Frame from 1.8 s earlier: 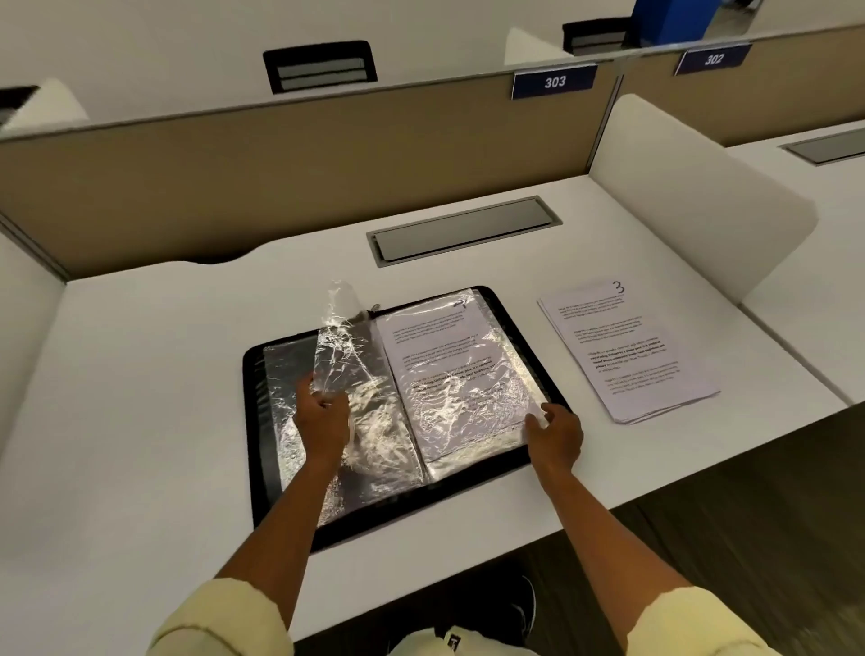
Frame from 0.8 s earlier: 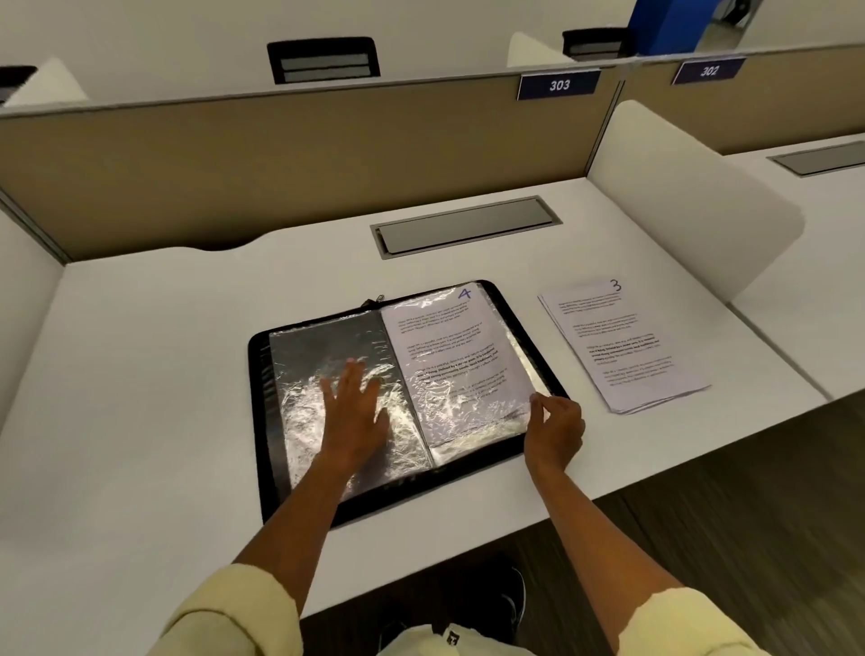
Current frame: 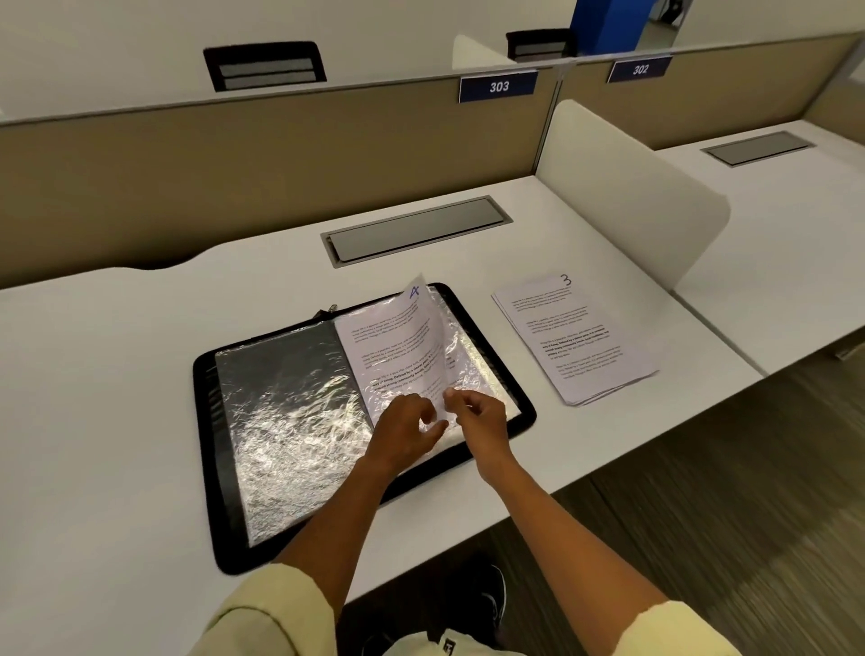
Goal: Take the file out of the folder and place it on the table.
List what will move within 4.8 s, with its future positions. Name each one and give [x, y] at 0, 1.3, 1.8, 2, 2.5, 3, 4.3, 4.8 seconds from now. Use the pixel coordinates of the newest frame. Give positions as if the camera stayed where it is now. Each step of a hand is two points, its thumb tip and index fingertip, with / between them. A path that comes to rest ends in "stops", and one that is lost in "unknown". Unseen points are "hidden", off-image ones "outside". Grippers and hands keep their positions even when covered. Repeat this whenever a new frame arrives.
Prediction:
printed sheet marked 4: [397, 358] [405, 365] [406, 364] [407, 364] [413, 366] [433, 410] [499, 501] [529, 508]
left hand: [446, 425]/[433, 423] [441, 400]/[439, 401] [443, 396]/[441, 397] [445, 397]/[440, 396] [446, 408]/[432, 387] [430, 417]/[415, 391] [456, 442]/[437, 403] [464, 440]/[447, 401]
right hand: [448, 391]/[444, 396] [474, 413]/[474, 414] [453, 414]/[474, 394] [455, 405]/[469, 392] [458, 409]/[456, 411] [483, 445]/[483, 454] [574, 544]/[576, 524] [625, 546]/[617, 542]

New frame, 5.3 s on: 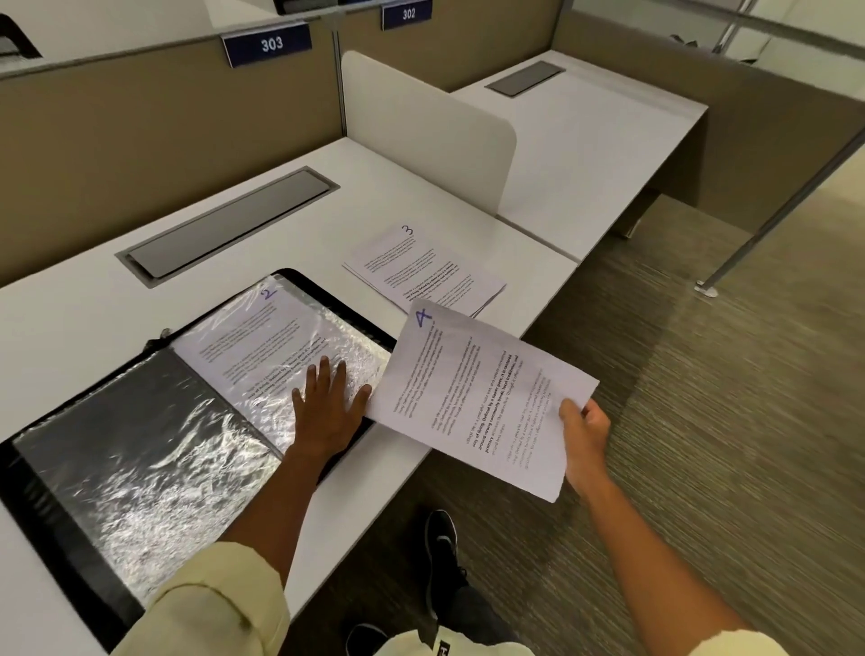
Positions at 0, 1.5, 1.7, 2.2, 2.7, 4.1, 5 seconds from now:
printed sheet marked 4: [480, 398] [420, 286] stops
clear plastic sleeve: [285, 368] [285, 368] [285, 368] [289, 366] [218, 398] [152, 474] [152, 474]
clear plastic sleeve: hidden hidden hidden hidden [301, 364] [288, 371] [274, 365]
left hand: [365, 388]/[338, 362] [388, 343]/[326, 327] [385, 346]/[321, 330] [320, 352]/[304, 345] [202, 415]/[216, 420] [217, 418]/[203, 416] [323, 380]/[315, 395]
right hand: [560, 407]/[554, 397] [475, 299]/[482, 292] [488, 299]/[493, 294] [442, 316]/[439, 310] [369, 362]/[370, 353] [352, 351]/[350, 358] [320, 375]/[330, 362]

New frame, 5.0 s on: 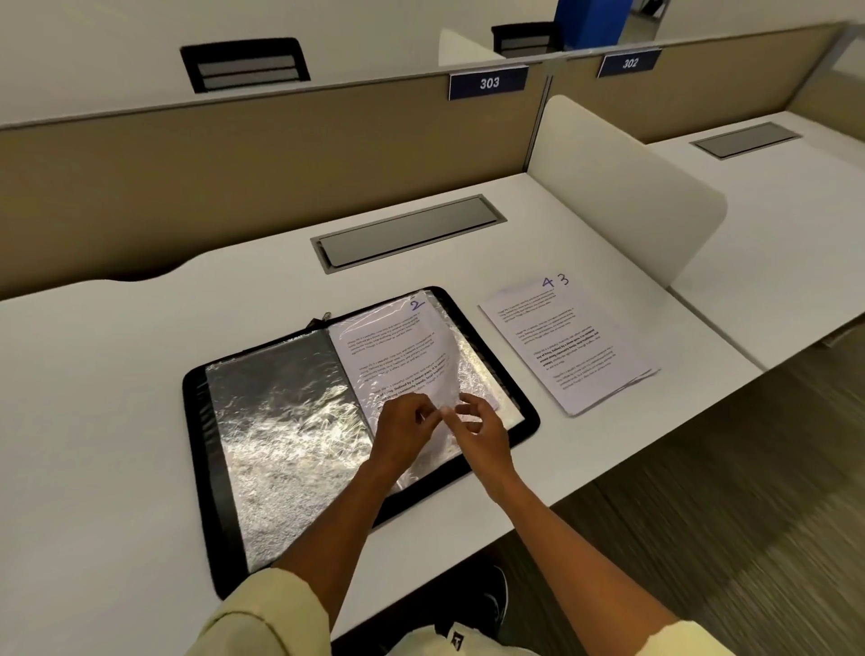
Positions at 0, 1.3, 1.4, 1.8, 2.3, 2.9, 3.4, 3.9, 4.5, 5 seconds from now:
printed sheet marked 2: [400, 369] [404, 373] [405, 373] [405, 373] [407, 372] [418, 388] [440, 424] [450, 443] [519, 518] [590, 521]
left hand: [444, 410]/[433, 421] [442, 421]/[441, 418] [444, 421]/[443, 419] [445, 417]/[442, 413] [445, 417]/[443, 415] [414, 436]/[400, 404] [409, 461]/[400, 423] [426, 478]/[408, 427] [475, 485]/[457, 431] [495, 475]/[474, 429]
right hand: [446, 406]/[456, 395] [467, 426]/[468, 418] [466, 424]/[469, 410] [460, 416]/[477, 410] [454, 418]/[462, 414] [471, 440]/[466, 448] [487, 478]/[485, 482] [503, 501]/[502, 507] [603, 579]/[597, 579] [697, 599]/[698, 602]

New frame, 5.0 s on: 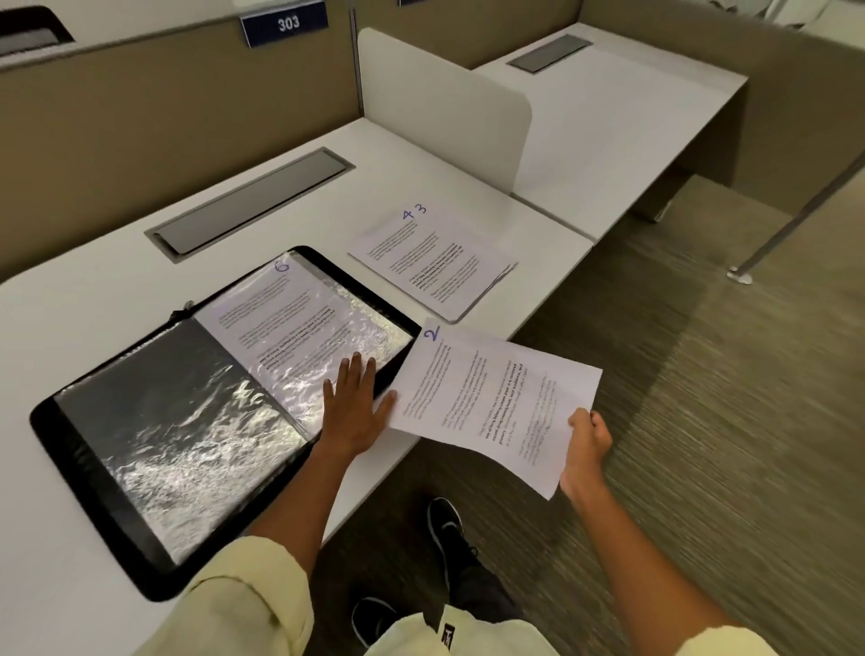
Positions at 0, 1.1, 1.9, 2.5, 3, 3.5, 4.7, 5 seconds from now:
printed sheet marked 2: [489, 402] [451, 273] [438, 266] stops
clear plastic sleeve: [301, 344] [301, 344] [301, 344] [302, 338] [282, 341] [246, 360] [187, 427] [182, 425]
left hand: [394, 390]/[367, 359] [377, 343]/[347, 325] [384, 333]/[345, 327] [349, 352]/[319, 342] [338, 371]/[307, 351] [301, 408]/[268, 375] [158, 544]/[123, 485] [214, 483]/[223, 434]
right hand: [569, 420]/[569, 421] [496, 293]/[500, 287] [417, 301]/[416, 300] [374, 335]/[376, 326] [332, 358]/[336, 353] [281, 397]/[275, 394] [345, 374]/[348, 358] [367, 358]/[375, 336]

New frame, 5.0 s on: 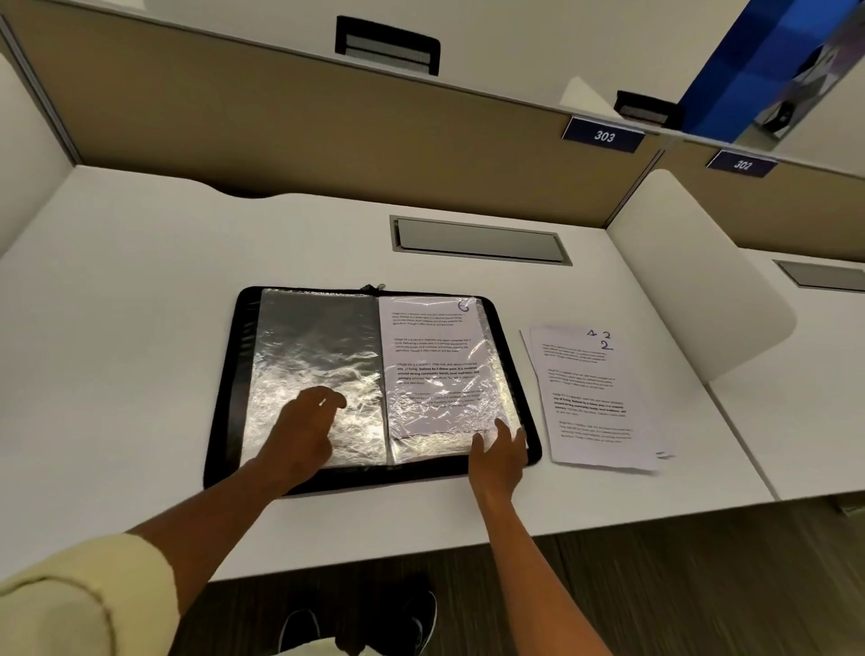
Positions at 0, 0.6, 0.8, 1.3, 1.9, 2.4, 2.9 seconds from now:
printed sheet marked 6: [441, 364] [441, 364] [438, 360] [429, 357] [422, 357] [436, 357] [436, 353]
clear plastic sleeve: [447, 375] [447, 371] [447, 366] [439, 364] [432, 364] [445, 365] [446, 361]
left hand: [306, 440]/[339, 409] [416, 418]/[428, 390] [442, 415]/[445, 383] [449, 410]/[462, 366] [444, 392]/[449, 391] [468, 410]/[459, 361] [471, 422]/[466, 426]
right hand: [479, 435]/[498, 421] [502, 416]/[504, 410] [487, 412]/[489, 410] [454, 410]/[457, 403] [437, 423]/[461, 400] [457, 421]/[467, 420] [463, 431]/[481, 431]

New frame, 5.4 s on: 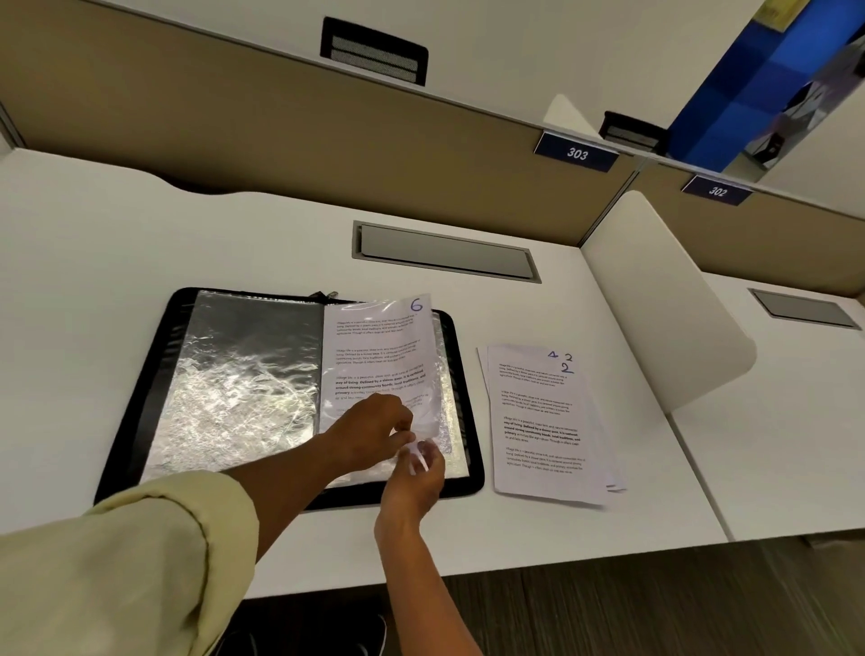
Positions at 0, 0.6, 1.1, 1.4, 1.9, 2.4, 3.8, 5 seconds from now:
printed sheet marked 6: [380, 372] [379, 376] [375, 398] [370, 428] [378, 461] [382, 490] [533, 615] [538, 442]
left hand: [413, 430]/[406, 430] [407, 437]/[403, 435] [356, 460]/[354, 419] [353, 465]/[355, 422] [353, 487]/[359, 442] [351, 507]/[352, 459] [399, 560]/[395, 499] [433, 455]/[423, 416]
right hand: [402, 448]/[417, 439] [404, 443]/[398, 439] [398, 476]/[391, 487] [400, 504]/[394, 516] [398, 529]/[408, 524] [406, 569]/[407, 559] outside [555, 512]/[560, 502]

